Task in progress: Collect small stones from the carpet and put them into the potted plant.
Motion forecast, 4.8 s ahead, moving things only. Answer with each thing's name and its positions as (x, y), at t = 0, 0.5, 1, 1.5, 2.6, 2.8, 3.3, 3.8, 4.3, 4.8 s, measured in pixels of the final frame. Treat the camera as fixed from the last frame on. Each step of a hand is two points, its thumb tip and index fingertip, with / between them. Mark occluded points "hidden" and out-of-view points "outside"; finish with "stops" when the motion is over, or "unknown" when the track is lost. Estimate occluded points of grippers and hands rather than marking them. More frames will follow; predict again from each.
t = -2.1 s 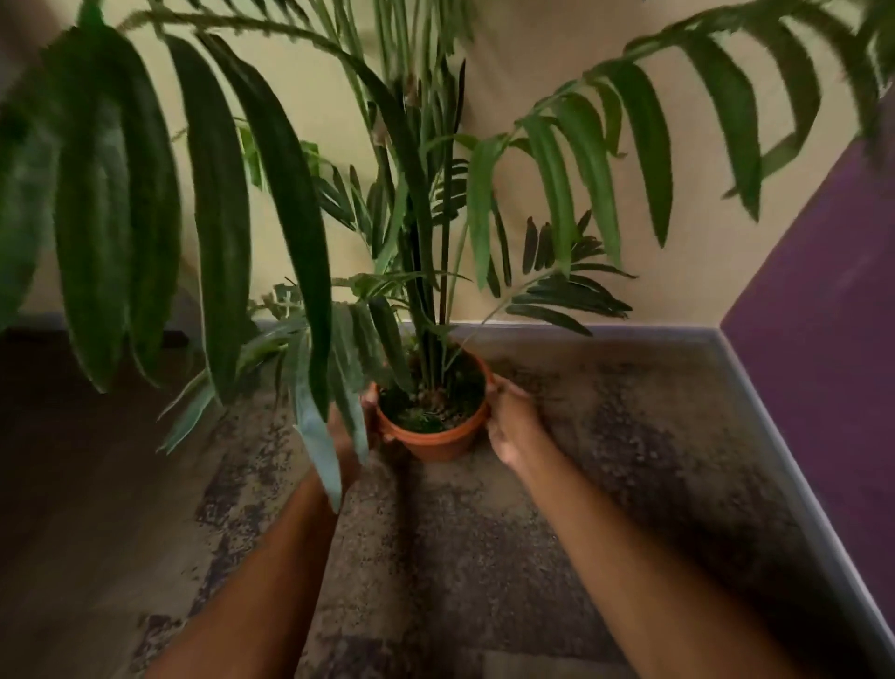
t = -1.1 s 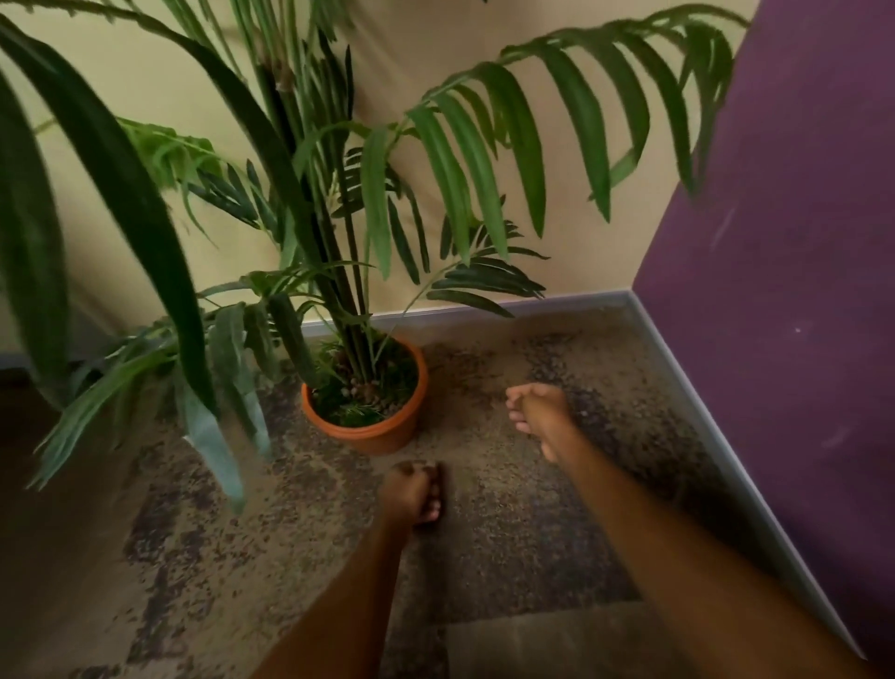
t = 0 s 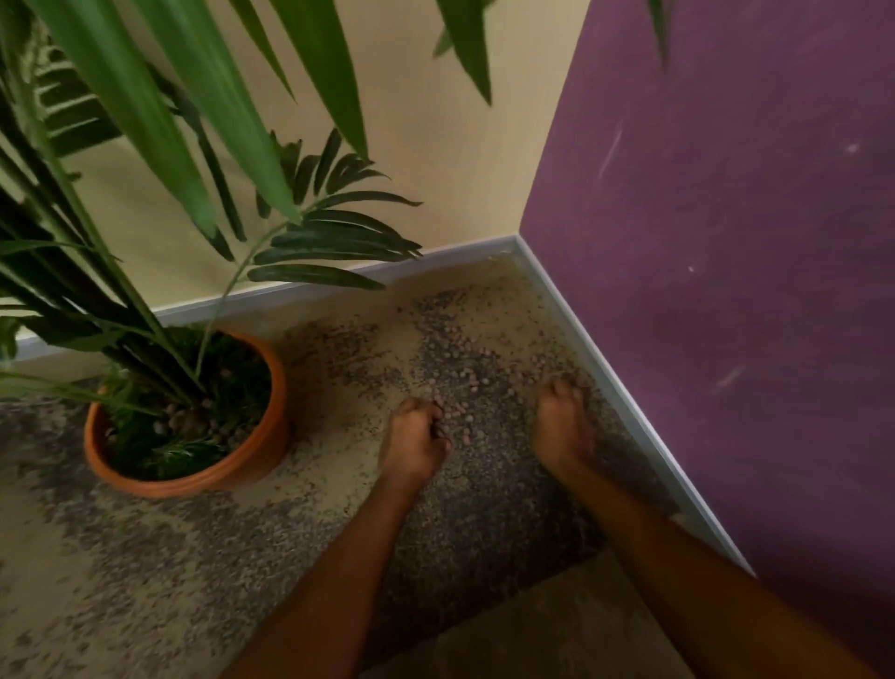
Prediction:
handful of small stones: (482, 414) (494, 425) (476, 432) (456, 424) (454, 441) (459, 437) (413, 418) (279, 413) (211, 435) (208, 428)
left hand: (445, 447)/(439, 421) (438, 448)/(440, 443) (434, 452)/(437, 434) (441, 449)/(437, 424) (435, 422)/(455, 425) (435, 410)/(462, 417) (350, 418)/(358, 406) (127, 444)/(178, 402) (70, 463)/(137, 404) (292, 416)/(301, 401)
right hand: (550, 429)/(539, 399) (566, 449)/(562, 408) (506, 480)/(521, 417) (459, 466)/(476, 403) (461, 421)/(443, 430) (466, 417)/(453, 422) (416, 391)/(394, 402) (260, 377)/(229, 396) (217, 381)/(192, 409) (370, 378)/(361, 387)

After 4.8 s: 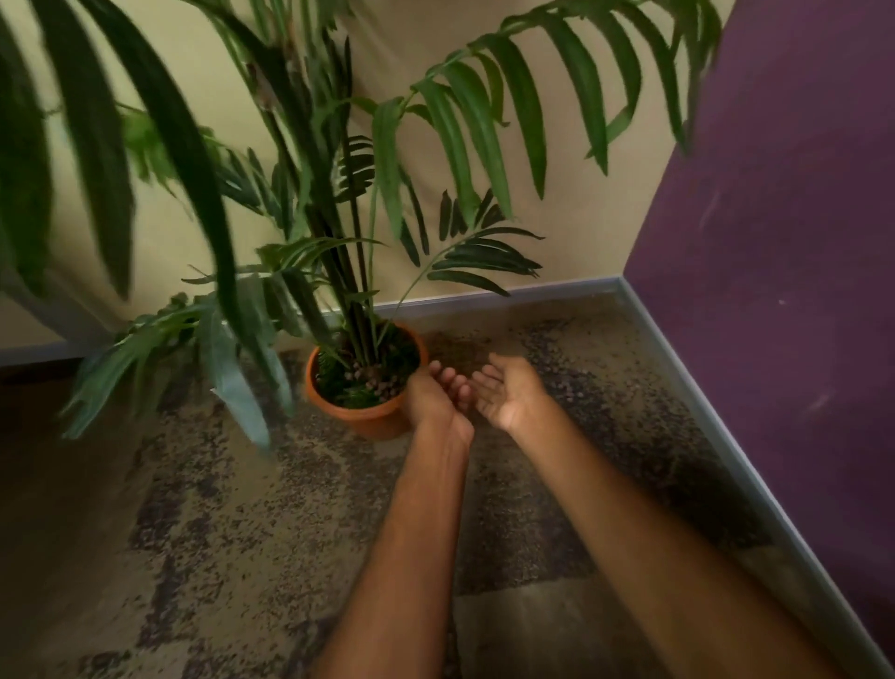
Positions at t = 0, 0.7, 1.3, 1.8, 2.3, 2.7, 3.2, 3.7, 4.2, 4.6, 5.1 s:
handful of small stones: hidden (578, 391) (582, 389) (579, 393) (560, 409) (559, 408) (555, 413) (541, 416) (539, 425) (549, 431) (530, 414)
left hand: (439, 375)/(446, 365) (544, 461)/(502, 393) (548, 440)/(532, 405) (545, 447)/(537, 406) (542, 440)/(540, 406) (516, 450)/(523, 415) (540, 453)/(541, 412) (532, 426)/(537, 422) (531, 428)/(540, 423) (533, 404)/(545, 415) (486, 362)/(517, 395)
right hand: (493, 361)/(482, 372) (597, 429)/(642, 389) (610, 427)/(615, 381) (602, 428)/(605, 386) (575, 440)/(573, 408) (624, 456)/(628, 415) (560, 449)/(565, 406) (547, 434)/(549, 413) (546, 422)/(540, 419) (547, 414)/(536, 416) (525, 394)/(528, 402)

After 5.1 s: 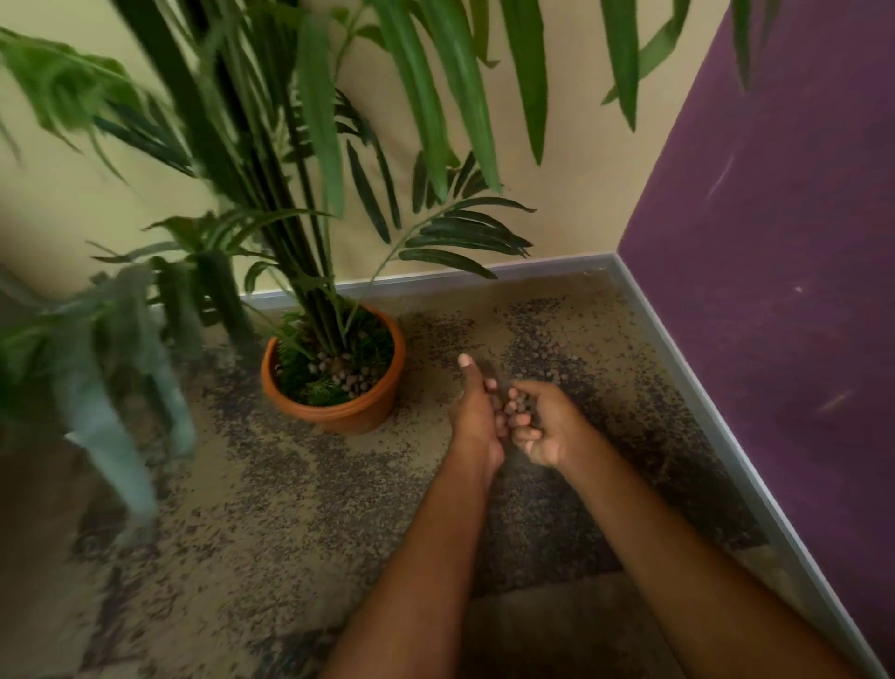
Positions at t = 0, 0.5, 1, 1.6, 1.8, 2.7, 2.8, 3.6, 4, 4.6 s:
handful of small stones: (516, 409) (444, 387) (386, 379) (357, 372) stops
handful of small stones: hidden hidden hidden hidden hidden (545, 356) (545, 356) (539, 364) (534, 381) (534, 417)
left hand: (468, 353)/(503, 391) (373, 357)/(401, 373) (264, 380)/(309, 364) (280, 379)/(303, 352) (287, 389)/(297, 363) (546, 421)/(501, 391) (548, 425)/(503, 375) (536, 402)/(530, 371) (541, 423)/(522, 375) (536, 456)/(523, 408)
right hand: (512, 387)/(514, 397) (432, 367)/(425, 377) (392, 349)/(362, 359) (383, 309)/(360, 340) (396, 305)/(378, 335) (584, 373)/(603, 363) (587, 369)/(606, 349) (567, 389)/(554, 372) (544, 402)/(541, 376) (551, 431)/(535, 409)

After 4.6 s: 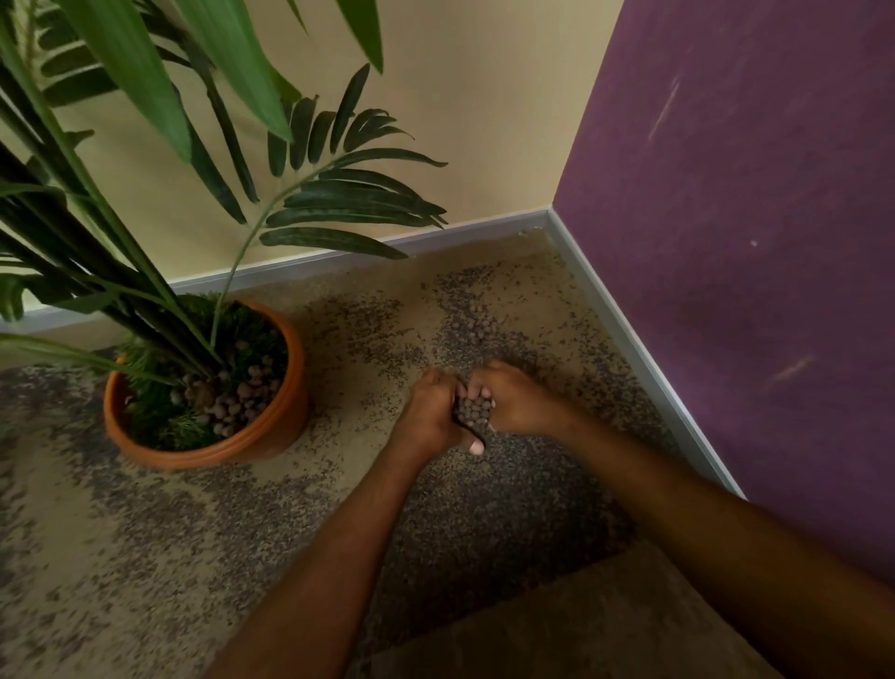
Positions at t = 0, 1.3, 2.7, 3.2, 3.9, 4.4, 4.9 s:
handful of small stones: (474, 412) (472, 424) (363, 406) (250, 399) (209, 414) stops
left hand: (480, 456)/(462, 401) (463, 431)/(473, 423) (276, 402)/(300, 400) (21, 450)/(101, 406) (94, 430)/(133, 412) (419, 391)/(437, 394) (440, 432)/(450, 434)
right hand: (495, 425)/(475, 401) (477, 425)/(473, 418) (361, 372)/(337, 388) (255, 330)/(240, 361) (273, 296)/(268, 326) (492, 375)/(492, 373) (475, 447)/(463, 447)

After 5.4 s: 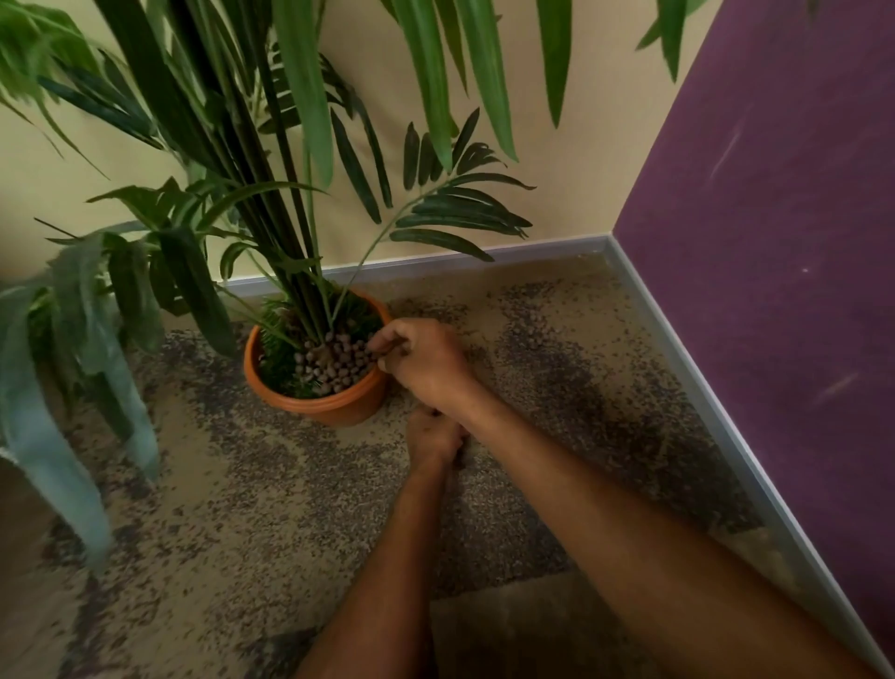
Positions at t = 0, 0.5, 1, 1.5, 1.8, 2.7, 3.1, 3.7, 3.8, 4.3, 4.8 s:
handful of small stones: hidden hidden (522, 331) (515, 335) (516, 342) (537, 342) (529, 352) (539, 392) (545, 401) (518, 413) (415, 374)
left hand: (451, 413)/(456, 424) (471, 401)/(475, 397) (535, 364)/(505, 331) (537, 370)/(501, 326) (531, 367)/(504, 327) (533, 357)/(531, 347) (519, 360)/(524, 363) (528, 392)/(537, 384) (540, 394)/(546, 390) (491, 394)/(509, 392) (332, 374)/(355, 359)
right hand: (388, 362)/(379, 350) (495, 377)/(490, 367) (525, 315)/(529, 290) (525, 319)/(523, 310) (528, 340)/(525, 331) (537, 370)/(539, 340) (545, 366)/(535, 359) (540, 367)/(529, 378) (544, 376)/(535, 384) (508, 391)/(503, 393) (416, 348)/(388, 353)

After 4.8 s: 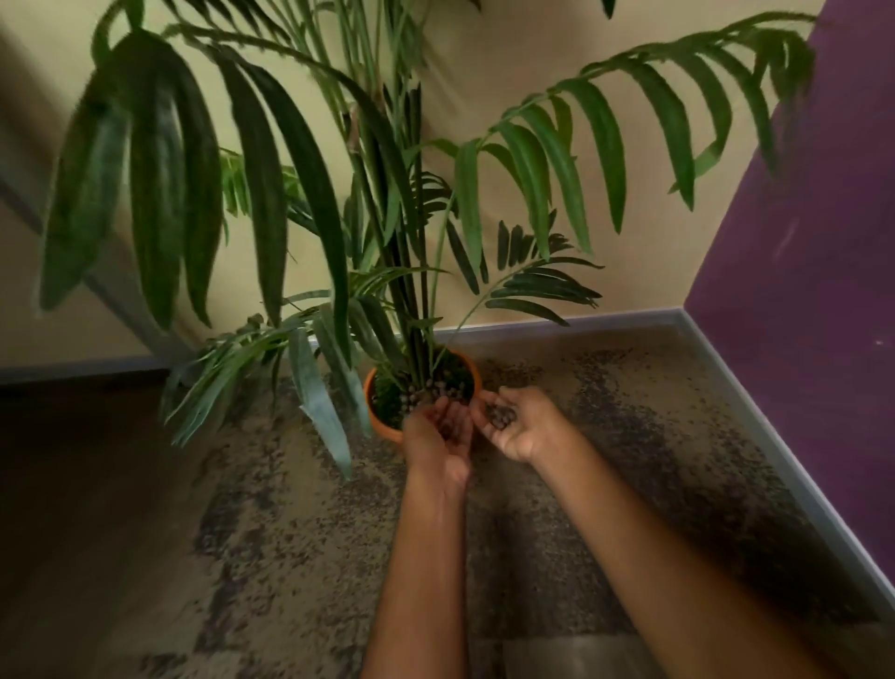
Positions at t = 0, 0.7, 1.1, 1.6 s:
handful of small stones: (499, 417) (436, 402) stops
left hand: (434, 411)/(452, 399) (380, 393)/(403, 381) (390, 390)/(405, 378) (504, 415)/(526, 419)
right hand: (501, 395)/(478, 398) (461, 361)/(445, 375) (474, 374)/(463, 372) (567, 416)/(563, 412)

